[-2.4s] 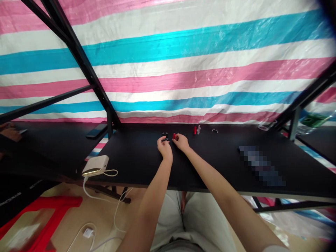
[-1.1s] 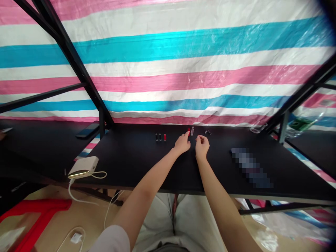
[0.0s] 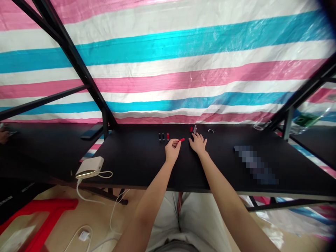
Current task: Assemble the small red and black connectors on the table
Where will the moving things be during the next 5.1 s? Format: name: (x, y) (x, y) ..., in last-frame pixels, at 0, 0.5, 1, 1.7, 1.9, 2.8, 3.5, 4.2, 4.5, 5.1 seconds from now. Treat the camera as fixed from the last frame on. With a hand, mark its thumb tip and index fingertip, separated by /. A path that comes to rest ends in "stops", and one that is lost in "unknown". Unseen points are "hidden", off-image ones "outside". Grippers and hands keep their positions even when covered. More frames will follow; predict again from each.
red connector cap: (182, 140) (181, 139) (178, 138) (182, 139) (181, 135) (172, 136) stops
red connector cap: (191, 129) (191, 129) (191, 129) (191, 129) (191, 129) (191, 129) (191, 129) (182, 142) (181, 143) (179, 141)
gray connector body: (195, 131) (192, 135) (184, 139) (185, 142) (181, 139) (172, 140) (172, 140) (172, 140) (172, 140) hidden
gray connector body: (195, 127) (195, 127) (195, 127) (195, 127) (195, 127) (195, 127) (194, 128) (184, 144) (184, 145) (184, 142)
left hand: (181, 142)/(179, 141) (178, 142)/(177, 141) (176, 141)/(175, 139) (179, 144)/(180, 136) (168, 142)/(169, 138) (167, 142)/(167, 139) (172, 144)/(172, 139) (182, 146)/(183, 140) (182, 145)/(182, 141) (178, 142)/(177, 141)
right hand: (189, 138)/(191, 134) (190, 141)/(189, 140) (187, 142)/(185, 139) (183, 143)/(184, 141) (180, 139)/(181, 139) (177, 138)/(179, 138) (189, 132)/(193, 131) (183, 145)/(183, 144) (182, 145)/(181, 144) (185, 143)/(185, 142)

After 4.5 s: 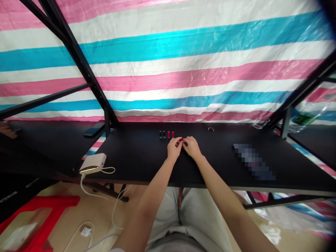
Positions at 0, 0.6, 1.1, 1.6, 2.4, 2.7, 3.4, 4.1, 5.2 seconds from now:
gray connector body: (185, 142) (185, 139) (186, 141) (182, 138) (178, 138) stops
left hand: (183, 142)/(183, 138) (178, 139)/(177, 138) (181, 141)/(181, 139) (174, 137)/(174, 137) stops
right hand: (183, 142)/(181, 141) (186, 140)/(185, 139) (186, 141)/(184, 137) (181, 139)/(181, 138) (191, 136)/(190, 136) (193, 136)/(191, 136) (192, 137)/(190, 137) (182, 143)/(181, 139) (179, 143)/(177, 138)

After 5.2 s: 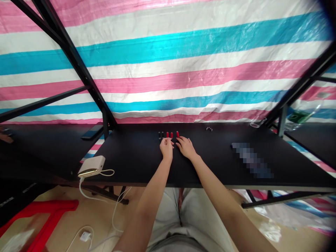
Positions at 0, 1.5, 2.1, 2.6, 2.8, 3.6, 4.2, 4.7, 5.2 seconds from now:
red connector cap: (172, 134) (172, 134) (172, 134) (172, 134) (172, 134) (172, 134) (172, 134) (176, 136) (181, 137)
red connector cap: (177, 134) (173, 139) (178, 144) (187, 137) (190, 133) (191, 130) stops
gray connector body: hidden hidden hidden hidden (171, 138) (171, 138) (171, 138) (178, 138) (184, 138)
gray connector body: (178, 138) (178, 137) (180, 142) hidden hidden hidden (194, 129) stops
left hand: (170, 139)/(171, 140) (170, 137)/(171, 138) (177, 139)/(177, 142) (175, 141)/(176, 142) (175, 141)/(175, 143) (176, 141)/(177, 143) (176, 142)/(177, 142) (176, 140)/(171, 129) (179, 137)/(180, 135)
right hand: (177, 143)/(176, 139) (181, 141)/(179, 140) (179, 144)/(178, 143) (186, 137)/(187, 138) (190, 133)/(190, 134) (192, 133)/(192, 132) (193, 134)/(195, 129) (192, 139)/(191, 135) (189, 138)/(187, 140)

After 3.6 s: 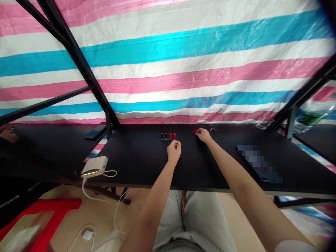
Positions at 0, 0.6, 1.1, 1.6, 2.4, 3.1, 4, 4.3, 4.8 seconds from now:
red connector cap: (175, 136) (175, 136) (180, 137) (185, 138) (189, 138) (189, 142) (199, 137) (198, 135) (196, 133)
gray connector body: (175, 139) (175, 139) (181, 140) (189, 140) (193, 138) (191, 135) hidden hidden (199, 132)
left hand: (180, 143)/(181, 145) (180, 143)/(181, 144) (179, 142)/(175, 131) (183, 138)/(184, 137) (185, 137)/(186, 133) (188, 138)/(185, 140) (170, 148)/(170, 151) stops
right hand: (196, 134)/(196, 133) (197, 135)/(200, 130) (196, 140)/(196, 137) (194, 140)/(191, 141) (194, 139)/(194, 138) (193, 141)/(194, 141) (199, 139)/(200, 139) (198, 138)/(200, 138) (196, 135)/(197, 135)

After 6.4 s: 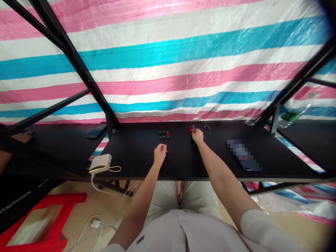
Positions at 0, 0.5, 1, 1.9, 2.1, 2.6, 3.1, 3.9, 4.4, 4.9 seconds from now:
red connector cap: (168, 134) (168, 134) (167, 134) (174, 136) (175, 136) (176, 136) (177, 132) (181, 133) (189, 132) (190, 131)
gray connector body: (168, 137) (168, 137) (168, 137) (175, 139) (176, 139) (177, 139) (181, 132) (186, 136) (195, 133) (194, 131)
left hand: (167, 146)/(167, 148) (166, 146)/(166, 148) (166, 145)/(166, 148) (166, 145)/(166, 147) (166, 145)/(166, 147) (171, 141)/(171, 141) (176, 132)/(176, 131) (184, 134)/(183, 134) (190, 135)/(189, 134) (190, 133)/(189, 133)
right hand: (193, 133)/(193, 132) (191, 136)/(193, 135) (169, 138)/(170, 136) (173, 139)/(174, 139) (174, 139)/(175, 140) (176, 140)/(178, 140) (185, 131)/(182, 132) (187, 138)/(187, 137) (195, 135)/(196, 135) (193, 133)/(194, 133)

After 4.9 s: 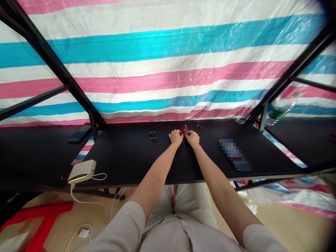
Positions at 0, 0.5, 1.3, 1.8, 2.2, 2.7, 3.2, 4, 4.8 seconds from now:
black connector cap: (154, 134) (154, 134) (162, 134) (167, 134) (172, 139) (167, 133) (166, 134) (163, 134) (178, 138)
gray connector body: (155, 137) (155, 137) (166, 136) (173, 135) (179, 140) (172, 134) (171, 134) (170, 136) (187, 138)
left hand: (183, 134)/(182, 134) (181, 137)/(179, 133) (157, 137)/(155, 131) (168, 136)/(169, 134) (172, 140)/(173, 138) (166, 135)/(166, 132) (165, 135)/(164, 133) (165, 136)/(164, 134) (179, 140)/(177, 139)
right hand: (185, 135)/(186, 134) (186, 137)/(188, 136) (170, 142)/(170, 141) (176, 133)/(177, 138) (181, 138)/(179, 146) (173, 132)/(173, 138) (173, 136)/(172, 137) (171, 140)/(171, 139) (186, 141)/(187, 141)

